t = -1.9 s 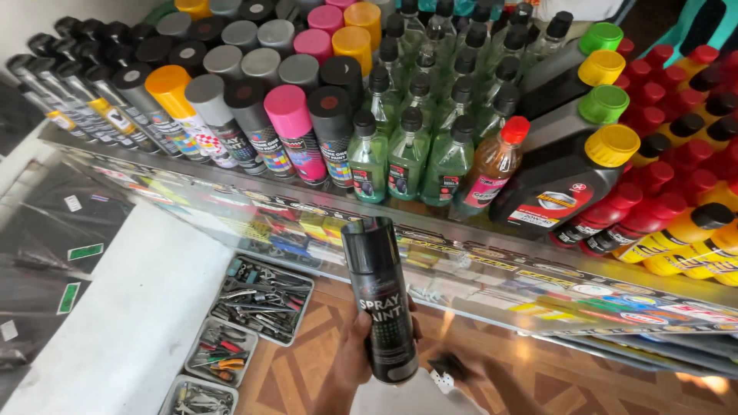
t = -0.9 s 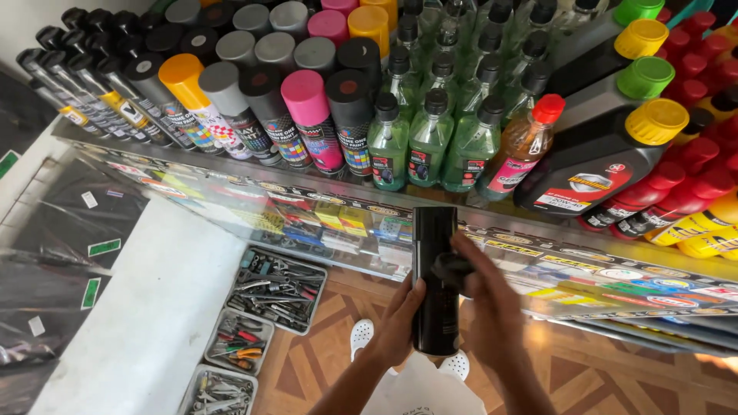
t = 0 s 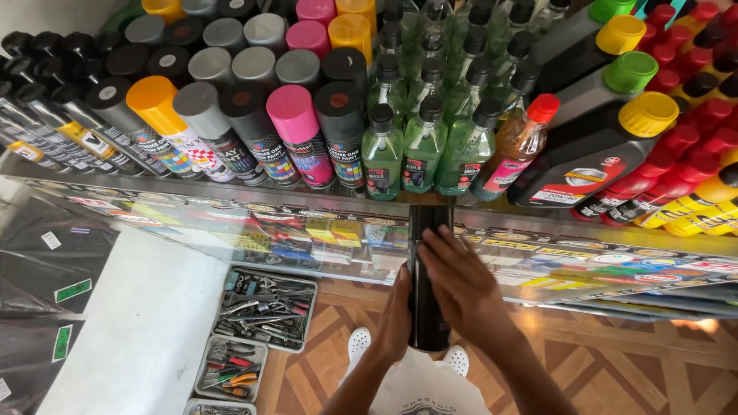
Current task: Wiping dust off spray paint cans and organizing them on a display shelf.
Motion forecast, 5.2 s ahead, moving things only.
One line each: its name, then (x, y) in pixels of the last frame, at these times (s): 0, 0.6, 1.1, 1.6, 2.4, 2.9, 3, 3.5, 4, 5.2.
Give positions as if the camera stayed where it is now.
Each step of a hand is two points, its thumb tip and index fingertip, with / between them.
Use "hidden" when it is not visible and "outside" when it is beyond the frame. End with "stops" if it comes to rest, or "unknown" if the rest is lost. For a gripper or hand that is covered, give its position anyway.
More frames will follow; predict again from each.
black spray paint can with black cap: (429, 279) (419, 268) (420, 270) (420, 272) (429, 285) (428, 279) (434, 279) (428, 275) (423, 276) (416, 280)
left hand: (398, 274)/(427, 260) (391, 272)/(421, 258) (397, 274)/(423, 261) (393, 274)/(418, 266) (425, 290)/(430, 271) (420, 286)/(428, 265) (420, 285)/(432, 264) (417, 284)/(428, 265) (416, 283)/(427, 267) (402, 283)/(420, 277)
right hand: (429, 289)/(417, 260) (413, 378)/(412, 301) (413, 373)/(413, 300) (413, 371)/(415, 295) (435, 342)/(446, 264) (439, 346)/(442, 270) (443, 321)/(444, 245) (437, 329)/(443, 256) (435, 354)/(439, 286) (439, 376)/(435, 306)

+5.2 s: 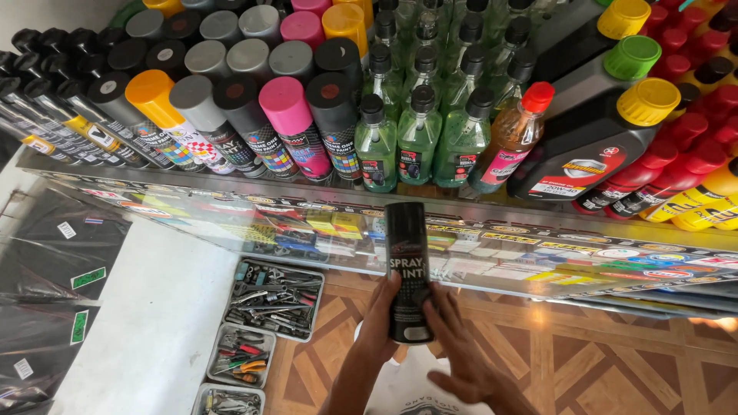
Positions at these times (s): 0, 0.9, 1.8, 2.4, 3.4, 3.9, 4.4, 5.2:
black spray paint can with black cap: (408, 273) (427, 272) (403, 264) (409, 270) (428, 271) (421, 277) (408, 281) (395, 254)
dark gray wiping cloth: hidden hidden hidden hidden hidden hidden (433, 280) (421, 331)
left hand: (393, 277)/(413, 271) (408, 276)/(429, 264) (391, 271)/(405, 253) (395, 272)/(413, 257) (408, 270)/(431, 261) (401, 276)/(422, 272) (403, 287)/(416, 280) (414, 281)/(397, 253)
right hand: (428, 369)/(424, 300) (430, 307)/(430, 241) (420, 384)/(403, 319) (420, 393)/(407, 325) (426, 318)/(433, 246) (431, 331)/(432, 262) (428, 346)/(433, 281) (475, 355)/(423, 302)

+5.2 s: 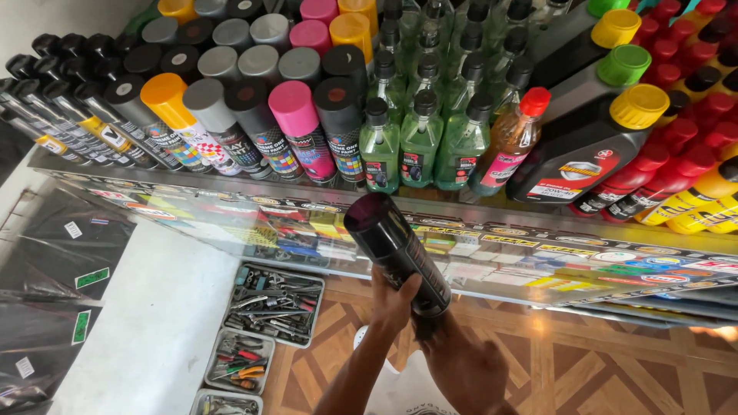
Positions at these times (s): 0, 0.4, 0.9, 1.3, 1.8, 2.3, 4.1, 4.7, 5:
black spray paint can with black cap: (398, 254) (398, 259) (442, 296) (436, 304) (444, 299) (466, 320) outside outside (278, 22)
dark gray wiping cloth: (424, 326) (466, 320) (471, 255) (446, 269) (447, 234) (432, 258) hidden (316, 2) (300, 22)
left hand: (416, 280)/(400, 253) (418, 286)/(405, 258) (443, 319)/(446, 288) (446, 333)/(433, 299) (455, 328)/(443, 289) (457, 346)/(462, 310) (299, 6)/outside (281, 9)/outside (275, 33)/(281, 11)
right hand: (478, 349)/(426, 298) (488, 323)/(464, 298) (465, 300)/(453, 229) (430, 312)/(435, 272) (463, 290)/(460, 261) (482, 305)/(466, 259) outside (300, 10)/outside (309, 39)/(305, 22)

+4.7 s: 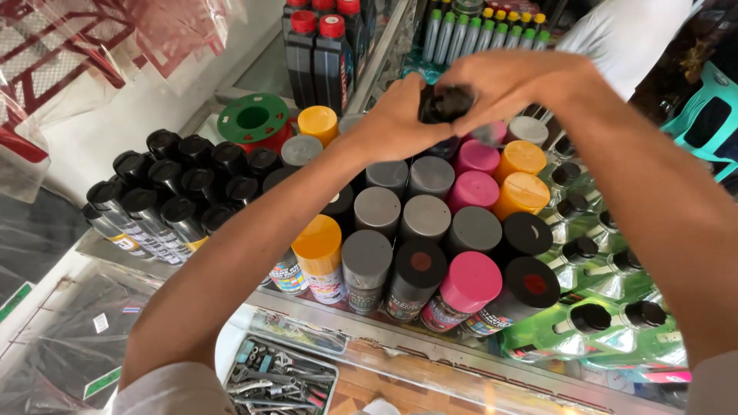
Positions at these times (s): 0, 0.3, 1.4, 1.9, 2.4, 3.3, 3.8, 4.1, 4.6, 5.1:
black spray paint can with black cap: (442, 112) (437, 143) (445, 142) stops
black spray paint can with gray cap: (456, 111) (456, 111) (456, 111) (452, 111) (492, 55) outside outside outside outside outside
dark gray wiping cloth: (484, 129) (444, 136) (586, 91) (729, 138) outside outside outside hidden hidden hidden
left hand: (448, 132)/(423, 107) (418, 146)/(428, 124) (454, 124)/(440, 81) (452, 132)/(432, 100) (494, 27)/(466, 6) outside outside outside outside outside
right hand: (464, 135)/(459, 112) (454, 158)/(446, 136) (647, 84)/(630, 51) outside outside outside outside outside outside outside

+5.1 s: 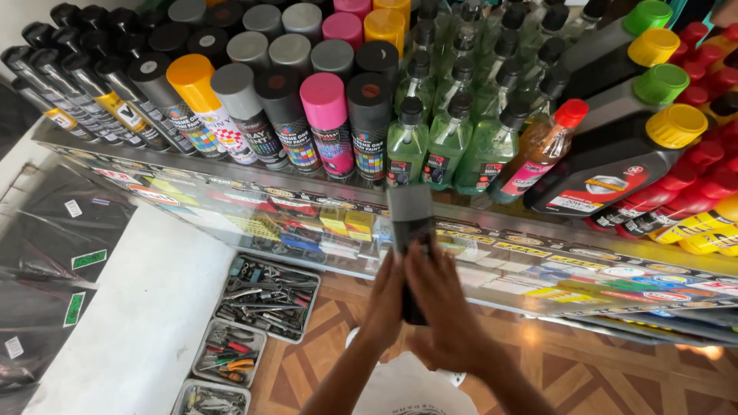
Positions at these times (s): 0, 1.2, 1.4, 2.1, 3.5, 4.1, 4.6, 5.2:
black spray paint can with gray cap: (415, 251) (420, 258) (438, 269) (441, 276) (417, 268) (424, 270) (423, 272) (438, 277)
dark gray wiping cloth: hidden hidden hidden hidden hidden (437, 345) (445, 349) (454, 353)
left hand: (397, 261)/(407, 241) (413, 260)/(416, 239) (430, 271)/(439, 257) (426, 277)/(438, 262) (404, 274)/(415, 253) (414, 277)/(423, 256) (419, 286)/(424, 259) (443, 291)/(437, 263)
right hand: (413, 333)/(408, 258) (423, 346)/(429, 278) (446, 286)/(463, 222) (439, 301)/(446, 237) (418, 369)/(426, 303) (428, 352)/(444, 282) (431, 372)/(436, 302) (451, 361)/(459, 286)

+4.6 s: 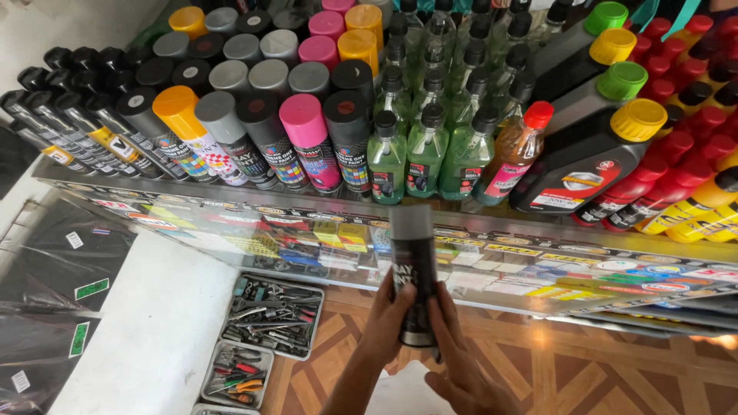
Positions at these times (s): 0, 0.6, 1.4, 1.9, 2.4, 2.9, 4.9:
black spray paint can with gray cap: (414, 277) (429, 280) (459, 297) (441, 249) (449, 246) (501, 256) hidden
dark gray wiping cloth: (438, 351) (447, 355) (459, 338) (466, 329) (490, 322) (555, 240) hidden
left hand: (410, 290)/(414, 264) (434, 294)/(427, 266) (471, 320)/(462, 288) (474, 272)/(448, 238) (478, 264)/(451, 238) (517, 300)/(489, 241) unknown
right hand: (426, 376)/(427, 305) (444, 363)/(448, 287) (485, 294)/(481, 235) (529, 309)/(462, 285) (544, 331)/(480, 301) (559, 270)/(532, 226) unknown

